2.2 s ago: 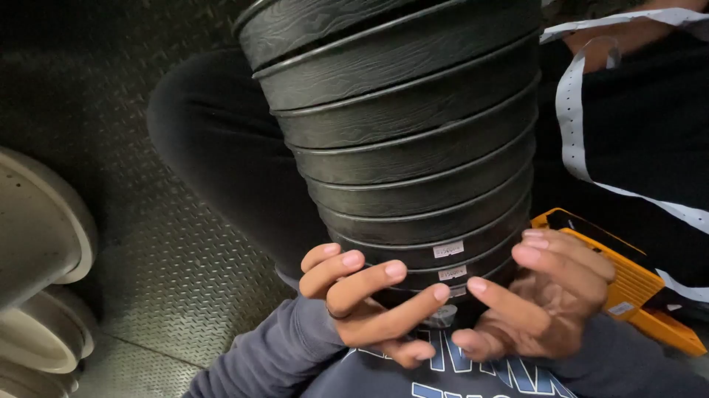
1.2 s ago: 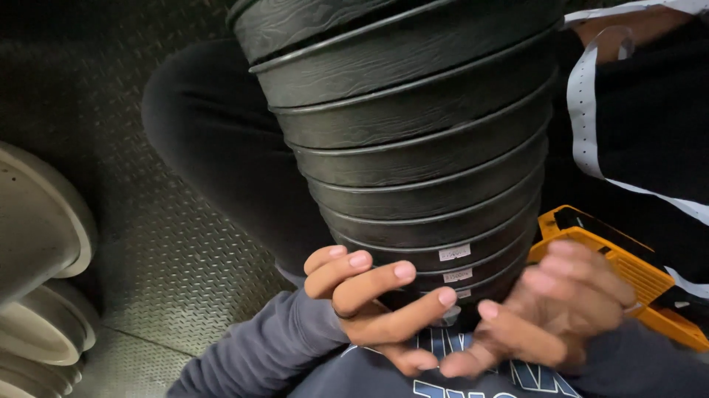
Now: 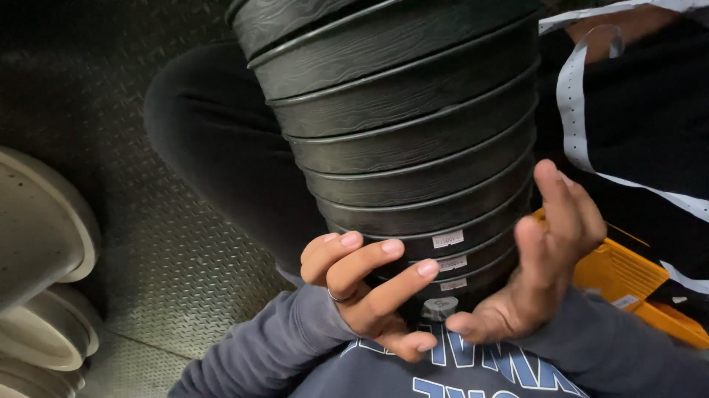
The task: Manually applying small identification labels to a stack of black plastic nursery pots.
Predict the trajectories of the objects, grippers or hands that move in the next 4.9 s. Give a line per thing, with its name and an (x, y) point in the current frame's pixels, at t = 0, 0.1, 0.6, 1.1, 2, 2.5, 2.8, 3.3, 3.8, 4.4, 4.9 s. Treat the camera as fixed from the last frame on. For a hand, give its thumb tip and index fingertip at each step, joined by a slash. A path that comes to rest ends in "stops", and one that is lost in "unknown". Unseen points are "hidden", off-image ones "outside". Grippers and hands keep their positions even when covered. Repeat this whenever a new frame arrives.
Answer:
stack of black plastic pots: (410, 149) (411, 149) (410, 150) (404, 140) (418, 163) (416, 160) (416, 158) (456, 185) (448, 180) (426, 172) (416, 158)
left hand: (416, 357)/(428, 268) (415, 356)/(427, 269) (414, 345)/(425, 264) (429, 325)/(384, 237) (471, 260)/(415, 149) (457, 310)/(408, 233) (445, 328)/(410, 267) outside (484, 172)/outside (458, 298)/(383, 206) (415, 328)/(373, 266)
right hand: (461, 322)/(532, 223) (458, 332)/(465, 266) (439, 346)/(445, 238) (436, 339)/(492, 196) (425, 328)/(536, 235) (445, 370)/(536, 242) (453, 378)/(530, 244) (437, 379)/(523, 259) (441, 371)/(526, 252) (443, 366)/(519, 247) (438, 362)/(518, 248)

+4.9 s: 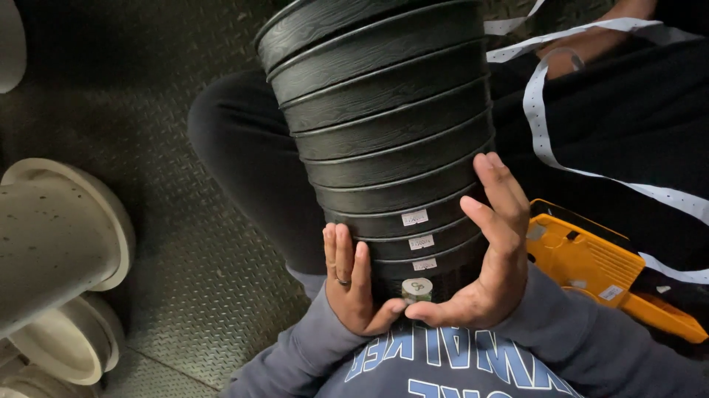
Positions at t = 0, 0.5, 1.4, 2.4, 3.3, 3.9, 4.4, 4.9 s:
stack of black plastic pots: (392, 146) (397, 145) (397, 145) (397, 162) (388, 162) (389, 155) (411, 145) (407, 147)
left hand: (401, 308)/(362, 245) (465, 8)/outside (453, 251)/(441, 163) (402, 66)/outside (394, 271)/(336, 201) (389, 326)/(335, 250) outside/(331, 8) outside/(307, 42)
right hand: (409, 314)/(468, 205) (402, 312)/(455, 210) (407, 313)/(496, 213) (420, 330)/(459, 208) (359, 179)/(408, 24) (403, 372)/(439, 247) (524, 344)/(551, 248) (630, 329)/(646, 275)

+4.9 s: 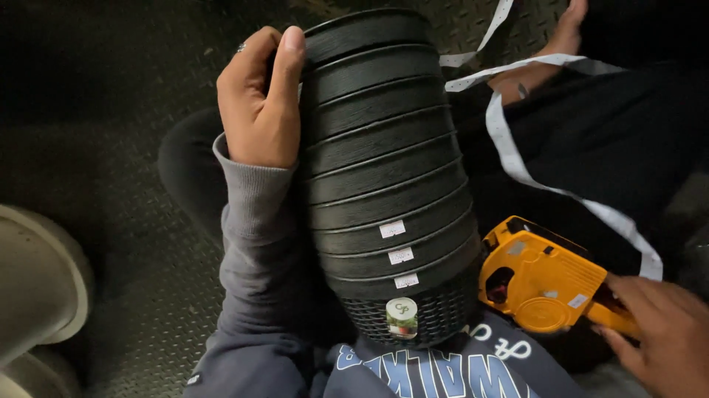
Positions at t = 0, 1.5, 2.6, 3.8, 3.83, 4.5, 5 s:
stack of black plastic pots: (382, 177) (352, 193) (352, 193) (343, 182) stops
orange label gun: (551, 281) hidden (484, 300) stops
small white price label: hidden (435, 166) (414, 150) (381, 175) stops
left hand: (293, 32)/(280, 87) (390, 162)/(394, 151) (344, 163)/(346, 142) (320, 187)/(345, 180) (320, 187)/(346, 180) (317, 186)/(344, 177) (314, 188)/(342, 178)
right hand: (596, 330)/(604, 279) (527, 204)/(460, 156) (427, 148)/(462, 106) (410, 161)/(450, 138) (409, 160)/(451, 138) (414, 160)/(460, 144) (419, 151)/(467, 149)

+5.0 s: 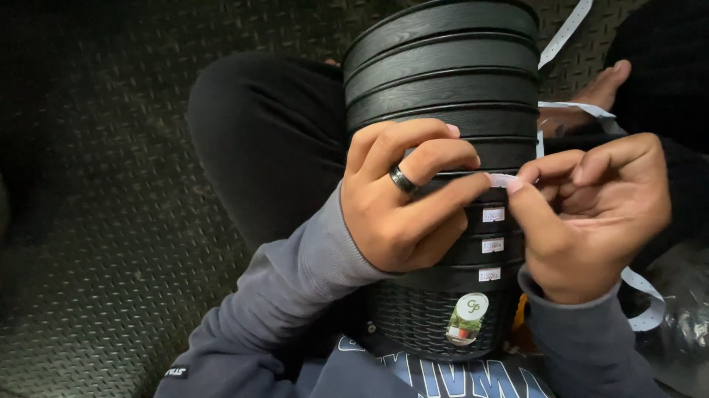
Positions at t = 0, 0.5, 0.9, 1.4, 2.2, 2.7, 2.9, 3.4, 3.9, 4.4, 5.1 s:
stack of black plastic pots: (443, 180) (441, 181) (441, 180) (442, 178) (442, 178) (441, 178) (442, 178) (447, 175) (460, 173) (462, 170) (469, 169)
small white price label: (501, 180) (500, 182) (501, 181) (501, 180) (502, 182) (500, 182) (500, 181) (497, 181) (493, 180) (494, 189) (481, 201)
left hand: (448, 181)/(482, 178) (447, 180)/(480, 179) (454, 178)/(485, 178) (452, 182)/(482, 176) (460, 182)/(491, 180) (461, 188)/(485, 182) (460, 185)/(485, 180) (466, 183)/(490, 178) (476, 183)/(503, 176) (460, 183)/(501, 185) (474, 203)/(503, 193)
right hand: (515, 167)/(584, 178) (506, 168)/(579, 180) (508, 168)/(577, 183) (507, 170)/(574, 187) (504, 167)/(574, 190) (504, 167)/(574, 189) (504, 166)/(572, 191) (509, 172)/(572, 195) (509, 173)/(563, 195) (515, 228)/(547, 188) (515, 274)/(506, 199)

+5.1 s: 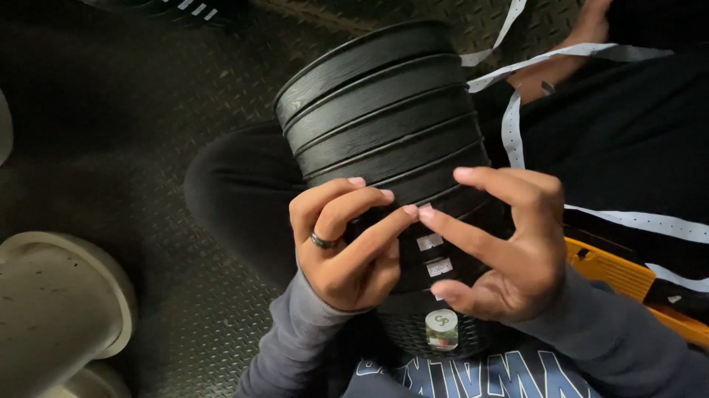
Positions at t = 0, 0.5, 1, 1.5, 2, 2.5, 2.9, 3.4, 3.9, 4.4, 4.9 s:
stack of black plastic pots: (397, 188) (396, 189) (387, 192) (385, 192) (391, 190) (396, 185) (392, 187) (391, 175) (401, 155) (401, 161) (403, 163)
left hand: (380, 230)/(409, 211) (382, 232)/(392, 206) (378, 231)/(396, 208) (376, 230)/(395, 211) (384, 248)/(401, 223) (393, 248)/(408, 219) (406, 280)/(392, 216) (407, 292)/(382, 216) (416, 274)/(389, 213) (419, 270)/(389, 214) (420, 268)/(414, 208)
right hand: (441, 287)/(430, 210) (434, 303)/(432, 206) (427, 315)/(434, 203) (442, 311)/(428, 205) (460, 321)/(473, 196) (457, 334)/(424, 209) (462, 325)/(477, 199) (424, 329)/(495, 174) (428, 322)/(525, 170) (436, 320)/(471, 184) (447, 317)/(450, 191)

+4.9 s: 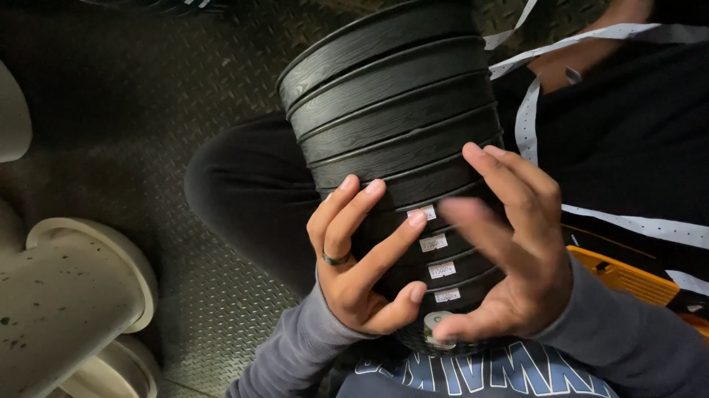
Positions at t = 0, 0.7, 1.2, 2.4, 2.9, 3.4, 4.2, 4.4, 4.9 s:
stack of black plastic pots: (401, 175) (402, 175) (403, 176) (406, 197) (405, 205) (404, 208) (390, 227) (385, 231) (375, 230)
orange label gun: (618, 276) (618, 276) (618, 276) (602, 291) (527, 347) stops
small white price label: hidden hidden hidden hidden hidden (594, 296) (455, 210) (444, 188) (415, 197)
left hand: (416, 286)/(413, 222) (412, 280)/(385, 230) (409, 282)/(387, 225) (409, 280)/(416, 217) (410, 285)/(417, 225) (421, 295)/(411, 224) (427, 306)/(381, 224) (423, 307)/(377, 223) (421, 308)/(376, 226)
right hand: (442, 340)/(450, 209) (452, 340)/(436, 213) (458, 341)/(445, 208) (681, 348)/(698, 295) (613, 348)/(657, 256) outside/(605, 287) (470, 203)/(481, 165) (454, 187)/(456, 173) (431, 182)/(459, 176)

